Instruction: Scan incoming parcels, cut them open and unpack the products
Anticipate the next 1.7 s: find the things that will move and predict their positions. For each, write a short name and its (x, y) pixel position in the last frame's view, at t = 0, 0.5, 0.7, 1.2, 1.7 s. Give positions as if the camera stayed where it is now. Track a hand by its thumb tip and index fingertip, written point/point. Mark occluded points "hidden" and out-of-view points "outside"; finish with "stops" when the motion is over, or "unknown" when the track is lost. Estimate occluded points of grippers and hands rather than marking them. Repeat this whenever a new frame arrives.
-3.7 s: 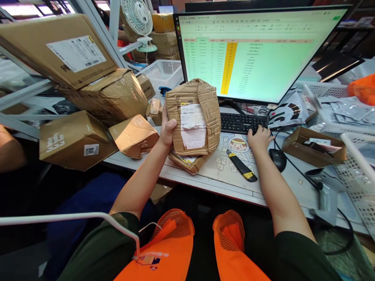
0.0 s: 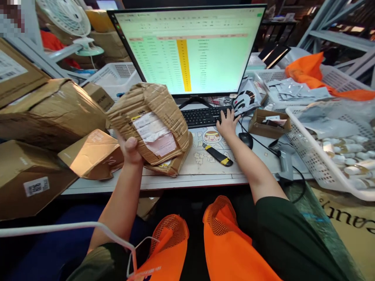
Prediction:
crumpled taped cardboard parcel: hidden (49, 179) (50, 200) (98, 185) (99, 183)
right hand: (220, 122)/(223, 114) (240, 140)/(244, 131) (240, 141)/(242, 133) stops

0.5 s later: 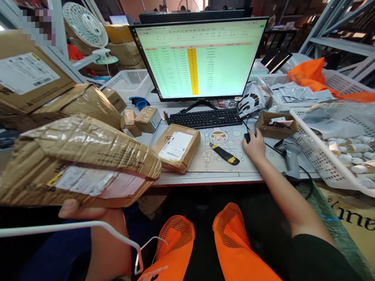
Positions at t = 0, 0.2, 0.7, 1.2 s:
crumpled taped cardboard parcel: (82, 164) (81, 183) (116, 176) (116, 174)
left hand: (76, 203)/(53, 146) (88, 215)/(23, 188) (120, 193)/(76, 184) (115, 189)/(78, 178)

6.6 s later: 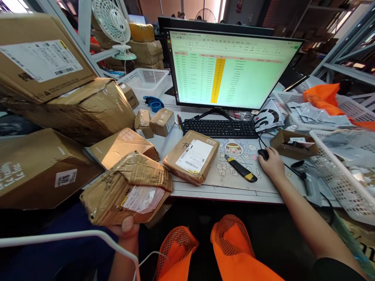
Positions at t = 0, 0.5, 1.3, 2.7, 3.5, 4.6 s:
crumpled taped cardboard parcel: (128, 190) (132, 191) (129, 197) hidden (159, 247) (159, 247)
flat cardboard box with white label: (192, 156) (192, 156) (192, 156) (192, 156) (192, 162) (198, 168)
gray barcode scanner: (311, 182) (311, 182) (311, 182) (311, 182) (311, 182) (265, 203)
black computer mouse: (264, 155) (264, 155) (265, 153) (268, 161) stops
left hand: (135, 212)/(107, 188) (137, 209)/(104, 189) (123, 227)/(81, 205) unknown
right hand: (259, 156)/(263, 148) (260, 156)/(263, 150) (261, 156)/(264, 149) (264, 169)/(269, 161) (213, 168)/(214, 159) (255, 219)/(250, 199)

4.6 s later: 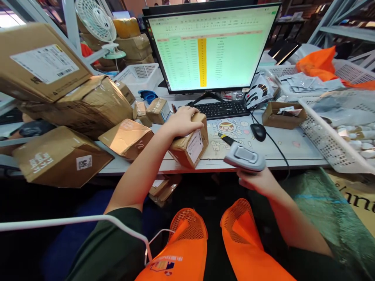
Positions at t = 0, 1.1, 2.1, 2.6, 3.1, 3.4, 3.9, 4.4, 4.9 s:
flat cardboard box with white label: (190, 142) (149, 147) (190, 142) (186, 136) (173, 140) (171, 140) (180, 148) (179, 141) (192, 142)
black and yellow utility knife: (227, 140) (227, 140) (241, 144) (222, 154) (254, 138) (242, 148) (218, 160) (210, 155) (250, 138)
gray barcode scanner: (245, 158) (300, 147) stops
left hand: (202, 125)/(200, 115) (130, 160)/(115, 135) (186, 144)/(182, 138) (196, 152)/(195, 152) (159, 159)/(162, 155) (174, 157)/(157, 150) (155, 139)/(157, 135) (189, 162)/(184, 157) (183, 148)/(174, 136)
right hand: (237, 173)/(236, 160) (232, 120)/(233, 114) (241, 147)/(239, 138) (224, 160)/(219, 150) (254, 141)/(253, 132) (241, 152)/(240, 144) (220, 164)/(215, 153) (216, 160)/(209, 148) (245, 144)/(242, 133)

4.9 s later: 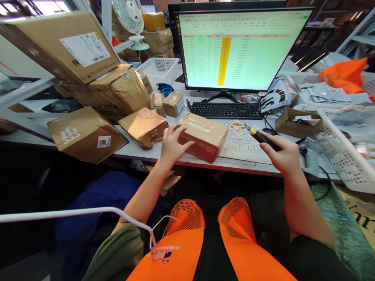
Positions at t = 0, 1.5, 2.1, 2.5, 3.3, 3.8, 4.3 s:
flat cardboard box with white label: (203, 137) (214, 134) (219, 138) (216, 138) (215, 138) (217, 131) (220, 132)
black and yellow utility knife: (263, 138) (228, 135) (256, 137) (263, 140) stops
left hand: (194, 140)/(187, 128) (211, 152)/(213, 147) (217, 129)/(219, 123) (219, 129)/(223, 121) (223, 132)/(223, 127) (219, 110)/(221, 111) (214, 132)/(219, 132)
right hand: (256, 144)/(255, 133) (227, 136)/(233, 137) (254, 133)/(257, 133) (233, 126)/(232, 118) (234, 125)/(233, 119) (241, 131)/(241, 125) (247, 133)/(241, 140)

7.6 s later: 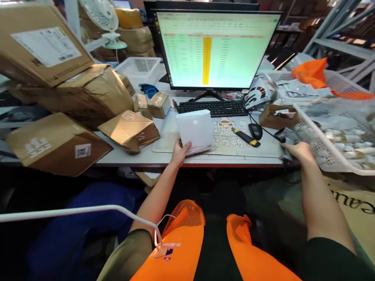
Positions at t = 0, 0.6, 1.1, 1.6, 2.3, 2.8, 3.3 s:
gray barcode scanner: (288, 142) (252, 148) (285, 136) (286, 147) (286, 147) hidden hidden
white product box: (196, 131) (196, 124) (173, 132) (169, 130) (169, 139) hidden hidden
left hand: (191, 140)/(185, 137) (197, 141)/(184, 137) (176, 149)/(156, 146) (177, 148)/(156, 145) (166, 153)/(156, 150) outside outside/(29, 214)
right hand: (282, 144)/(288, 146) (246, 157)/(245, 149) (277, 132)/(277, 133) (224, 116)/(228, 110) (222, 118)/(224, 116) (221, 120)/(220, 117) (212, 117)/(212, 115)

